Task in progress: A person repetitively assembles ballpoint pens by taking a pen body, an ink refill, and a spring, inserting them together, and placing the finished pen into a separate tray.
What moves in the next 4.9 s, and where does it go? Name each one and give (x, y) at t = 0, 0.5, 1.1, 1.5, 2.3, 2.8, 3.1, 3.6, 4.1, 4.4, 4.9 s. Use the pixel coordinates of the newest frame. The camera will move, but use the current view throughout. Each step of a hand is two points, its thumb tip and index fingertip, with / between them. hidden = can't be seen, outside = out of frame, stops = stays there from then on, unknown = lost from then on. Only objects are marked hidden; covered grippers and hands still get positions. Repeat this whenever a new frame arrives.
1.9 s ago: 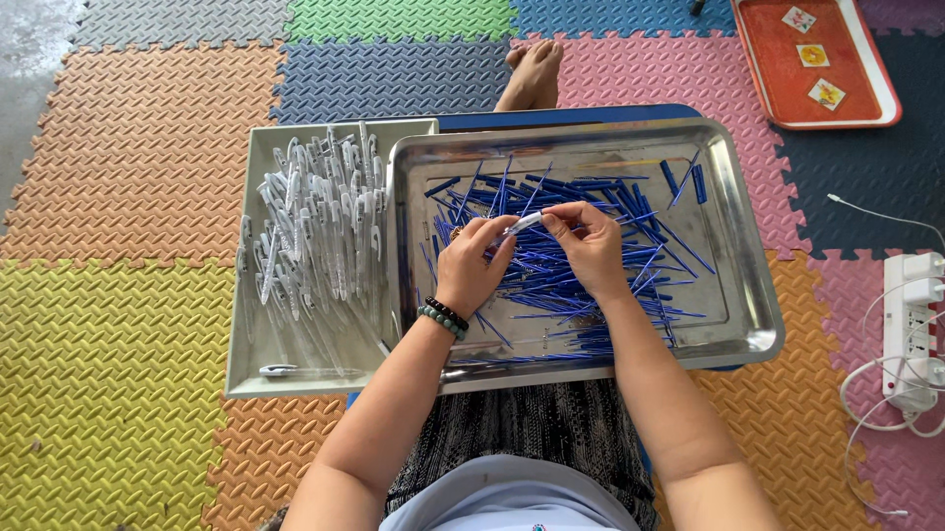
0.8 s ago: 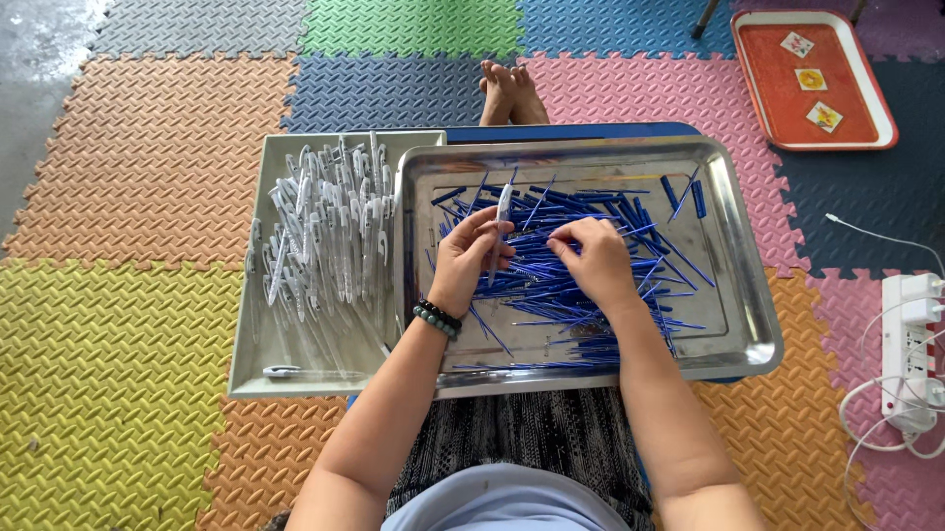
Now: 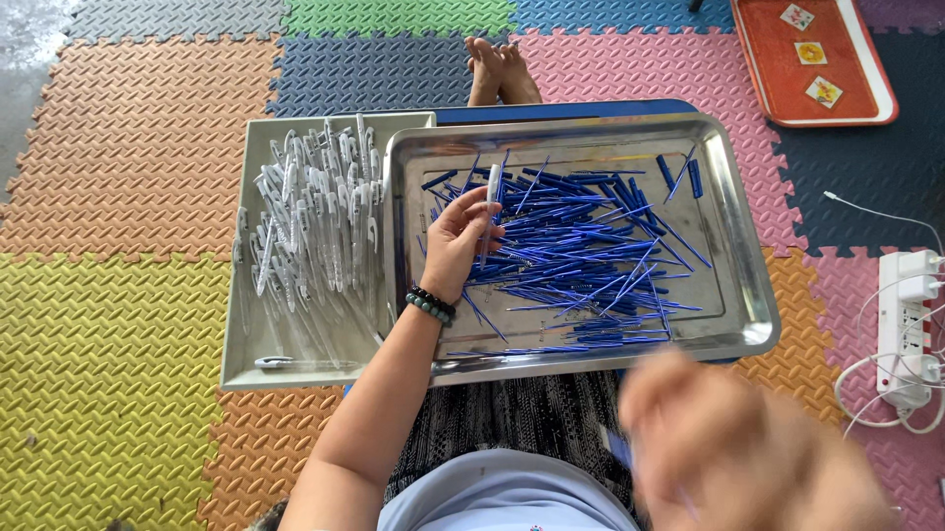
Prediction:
clear pen body with white clip: (489, 211) (494, 208) (491, 215) (497, 215) (511, 228) (514, 229) (510, 223) (510, 223) (491, 216) (481, 215) (496, 221)
thin blue ink refill: (598, 187) (590, 162) (538, 191) (584, 171) (576, 175) (550, 188) (515, 216) hidden hidden hidden hidden
left hand: (484, 214)/(485, 190) (493, 215)/(500, 199) (509, 219)/(506, 214) (497, 219)/(505, 214) (507, 232)/(519, 216) (512, 233)/(519, 215) (508, 228)/(516, 209) (508, 228)/(515, 209) (491, 215)/(495, 191) (480, 212)/(485, 191) (494, 226)/(503, 208)
right hand: (758, 378)/(746, 378) (602, 154)/(599, 156) (546, 176)/(549, 181) (605, 161)/(609, 155) (591, 165)/(607, 147) (564, 173)/(573, 157) (540, 185)/(534, 183) (537, 185)/(532, 187) (575, 172)/(572, 166) (541, 206)/(539, 198) (529, 215)/(533, 207)

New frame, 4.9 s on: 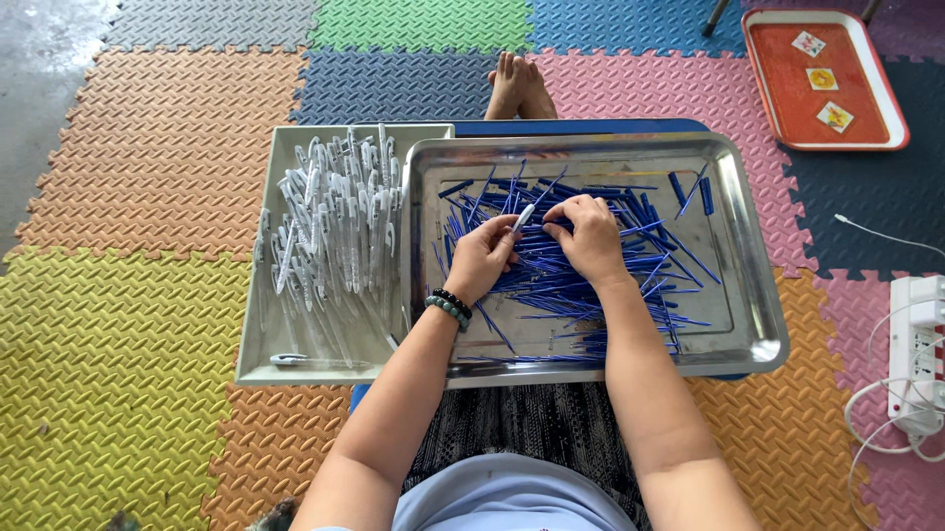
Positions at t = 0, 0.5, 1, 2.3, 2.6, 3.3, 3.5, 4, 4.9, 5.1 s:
dark blue pen plunger: hidden hidden hidden hidden hidden (570, 188) (571, 182) (575, 198) (563, 205) (562, 206)
right hand: (544, 227)/(548, 219) (544, 226)/(549, 220) (546, 225)/(550, 220) (546, 225)/(552, 222) (545, 224)/(551, 221) (569, 198)/(572, 188) (573, 197)/(580, 181) (584, 193)/(591, 183) (570, 201)/(574, 190) (569, 201)/(573, 189)

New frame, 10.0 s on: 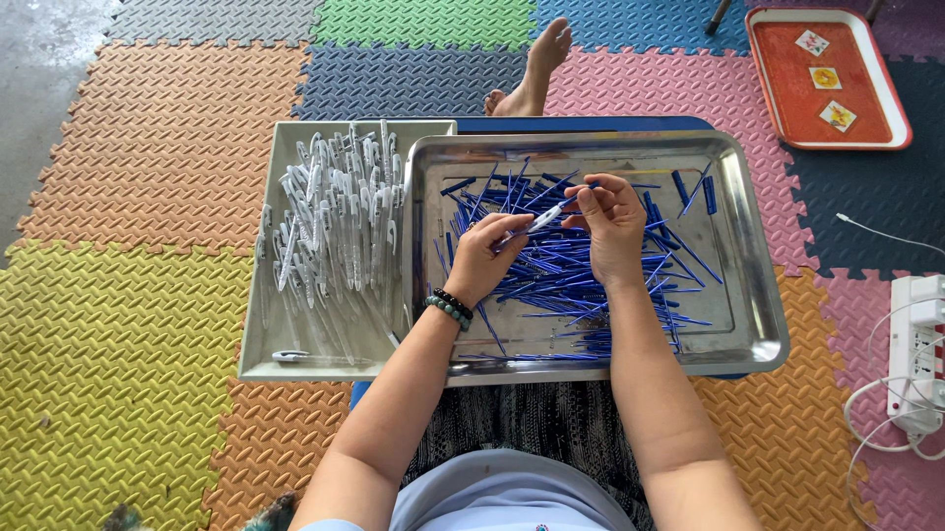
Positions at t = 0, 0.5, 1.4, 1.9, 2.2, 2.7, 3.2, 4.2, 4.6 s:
right hand: (586, 188)/(588, 177) (595, 185)/(601, 175) (575, 191)/(576, 177) (576, 189)/(584, 187) (571, 189)/(583, 191) stops

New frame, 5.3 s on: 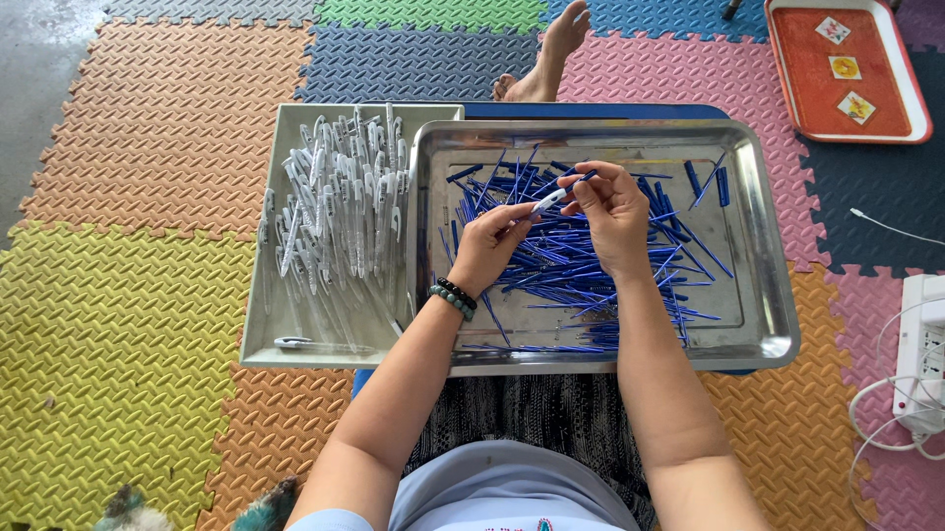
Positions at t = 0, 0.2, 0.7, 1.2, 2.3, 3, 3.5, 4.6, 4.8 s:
right hand: (577, 182)/(578, 167) (573, 185)/(575, 171) (581, 181)/(579, 178) (569, 185)/(565, 185) (568, 191)/(573, 210) (567, 188)/(568, 213) (564, 188)/(570, 229) (566, 191)/(567, 191) (570, 186)/(567, 188)

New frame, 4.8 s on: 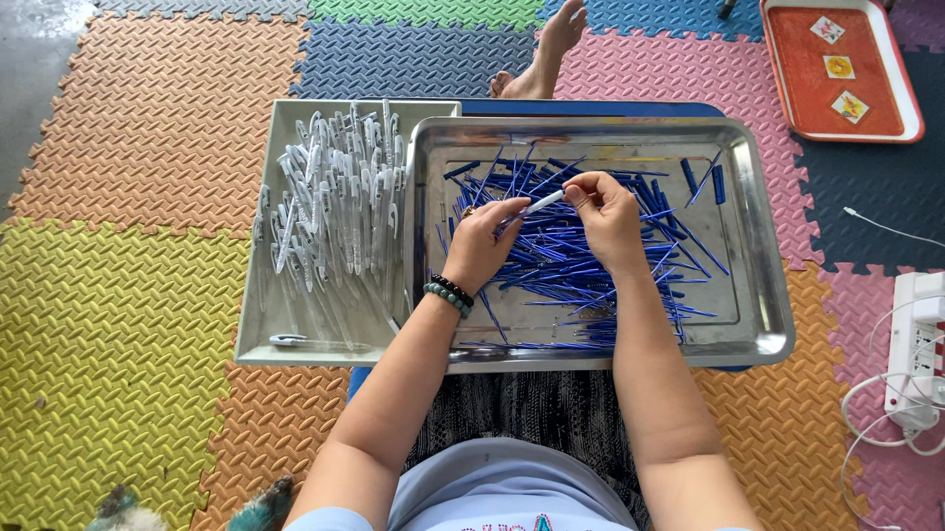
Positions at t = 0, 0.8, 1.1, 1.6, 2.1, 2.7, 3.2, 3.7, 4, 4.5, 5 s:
clear pen body with white clip: (526, 212) (371, 232) (411, 204) (438, 192) (451, 189) stops
clear pen body with white clip: hidden hidden hidden hidden hidden (362, 201) (468, 186) (487, 209) (509, 220) (520, 225) (520, 225)
small metal spring: hidden hidden hidden hidden hidden hidden (517, 208) (524, 207) (539, 196) (540, 203) (535, 205)
left hand: (517, 222)/(529, 201) (394, 214)/(380, 180) (434, 210)/(425, 169) (437, 185)/(434, 162) (383, 196)/(369, 194) (373, 202)/(369, 199) (473, 187)/(480, 172) (512, 202)/(515, 199) (511, 215)/(526, 202) (521, 223)/(533, 210) (518, 224)/(532, 203)
right hand: (566, 183)/(563, 186) (580, 174)/(575, 174) (579, 174)/(573, 174) (517, 236)/(518, 230) (501, 248)/(505, 243) (489, 268)/(496, 265) (520, 213)/(519, 198) (525, 210)/(529, 201) (542, 190)/(547, 184) (543, 191)/(549, 188) (529, 202)/(538, 197)

